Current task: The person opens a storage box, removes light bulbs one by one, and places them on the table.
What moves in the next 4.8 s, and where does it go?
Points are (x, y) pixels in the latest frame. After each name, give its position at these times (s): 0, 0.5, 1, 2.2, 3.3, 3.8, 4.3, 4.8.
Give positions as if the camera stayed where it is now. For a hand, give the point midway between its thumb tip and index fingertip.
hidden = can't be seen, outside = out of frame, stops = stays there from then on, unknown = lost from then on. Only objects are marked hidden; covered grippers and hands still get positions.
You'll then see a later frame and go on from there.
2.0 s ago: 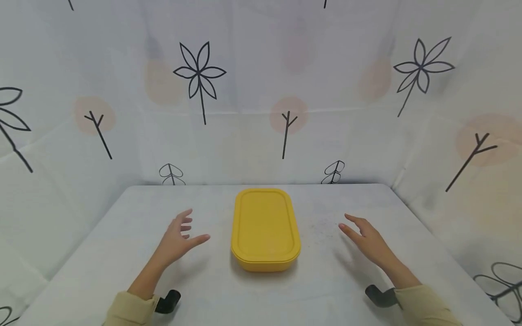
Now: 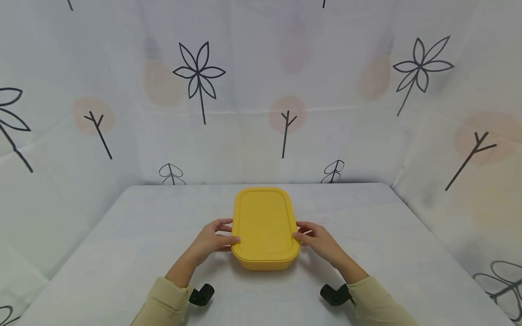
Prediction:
yellow plastic box lid: (265, 225) (265, 223) (265, 223) (249, 209) (214, 213) (197, 216) (185, 220) (178, 226)
left hand: (244, 230) (244, 229) (244, 229) (226, 216) (189, 220) (171, 225) (158, 228) (152, 235)
right hand: (301, 230) (301, 229) (301, 227) (288, 216) (252, 218) (235, 223) (219, 230) (210, 238)

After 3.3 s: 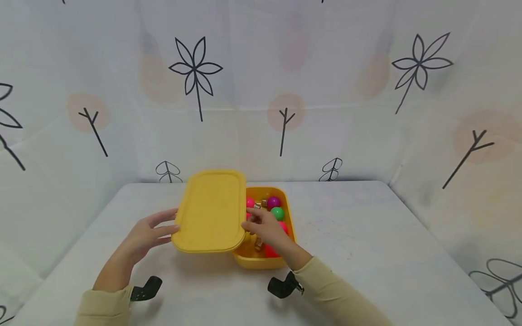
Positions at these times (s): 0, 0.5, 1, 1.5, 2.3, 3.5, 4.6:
yellow plastic box lid: (211, 211) (194, 215) (181, 218) (175, 225) (173, 235) (177, 239) (177, 239)
left hand: (185, 218) (167, 223) (154, 227) (148, 233) (147, 242) (164, 227) (236, 231)
right hand: (249, 217) (232, 221) (216, 228) (207, 237) (202, 248) (202, 235) (240, 198)

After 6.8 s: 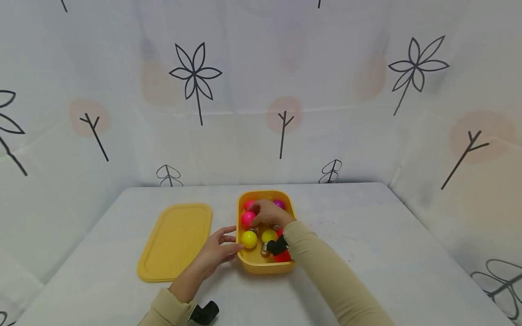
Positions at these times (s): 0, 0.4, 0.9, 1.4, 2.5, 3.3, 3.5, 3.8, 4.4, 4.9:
pink light bulb: (249, 220) (251, 210) (255, 206) (262, 201) (284, 197) (304, 197) (307, 198) (311, 200) (314, 208) (313, 213)
right hand: (255, 220) (258, 211) (261, 206) (268, 202) (291, 198) (310, 196) (314, 198) (318, 201) (321, 209) (320, 212)

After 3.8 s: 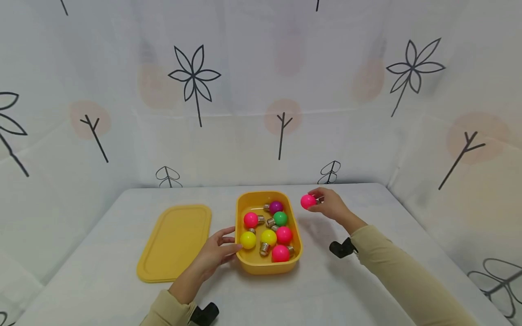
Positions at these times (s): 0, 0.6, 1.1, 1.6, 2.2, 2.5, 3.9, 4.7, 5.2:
pink light bulb: (309, 201) (312, 209) stops
right hand: (316, 202) (320, 209) (318, 213) (318, 211) (319, 202) (315, 201) (290, 196) (272, 200) (263, 205)

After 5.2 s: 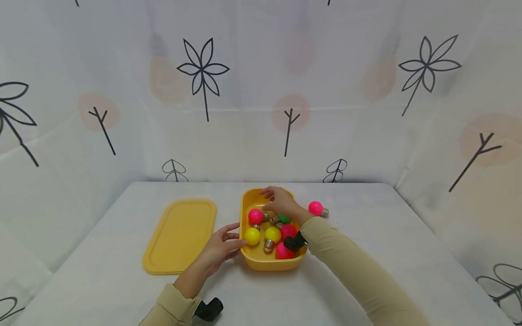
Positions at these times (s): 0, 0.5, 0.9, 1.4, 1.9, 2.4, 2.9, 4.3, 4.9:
pink light bulb: (257, 216) (257, 216) (255, 216) (254, 216) (255, 210) (263, 205) (273, 201) (309, 201) (326, 208)
right hand: (268, 202) (263, 211) (262, 216) (261, 218) (263, 211) (270, 205) (280, 201) (319, 201) (335, 209)

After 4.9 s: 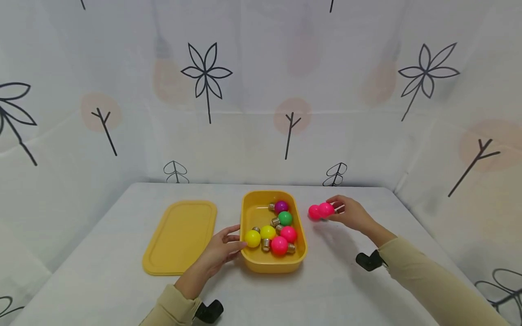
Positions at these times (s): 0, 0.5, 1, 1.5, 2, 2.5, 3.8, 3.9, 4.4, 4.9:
pink light bulb: (327, 210) (336, 216) (340, 219) stops
right hand: (335, 212) (346, 217) (350, 219) (350, 218) (351, 214) (345, 210) (313, 204) (310, 203) (299, 201) (286, 201)

